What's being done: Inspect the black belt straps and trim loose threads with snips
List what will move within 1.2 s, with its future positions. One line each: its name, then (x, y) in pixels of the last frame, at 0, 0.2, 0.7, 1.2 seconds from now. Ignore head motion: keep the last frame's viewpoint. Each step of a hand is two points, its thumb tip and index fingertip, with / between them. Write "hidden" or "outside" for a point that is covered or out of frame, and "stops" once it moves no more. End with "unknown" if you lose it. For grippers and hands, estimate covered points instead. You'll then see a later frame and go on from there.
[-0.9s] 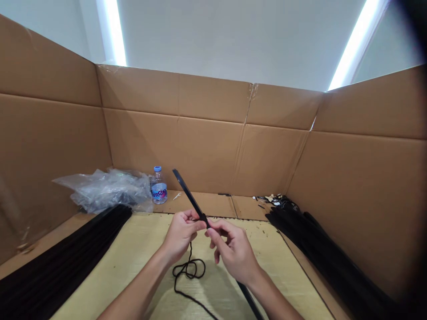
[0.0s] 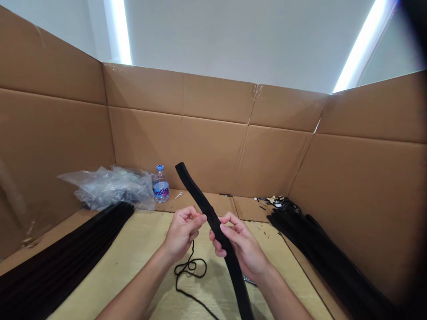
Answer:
left hand: (206, 216)/(196, 222) (211, 223)/(201, 221) stops
right hand: (222, 226)/(222, 227) (215, 239)/(213, 222) (218, 229)/(221, 235) (212, 236)/(221, 234)

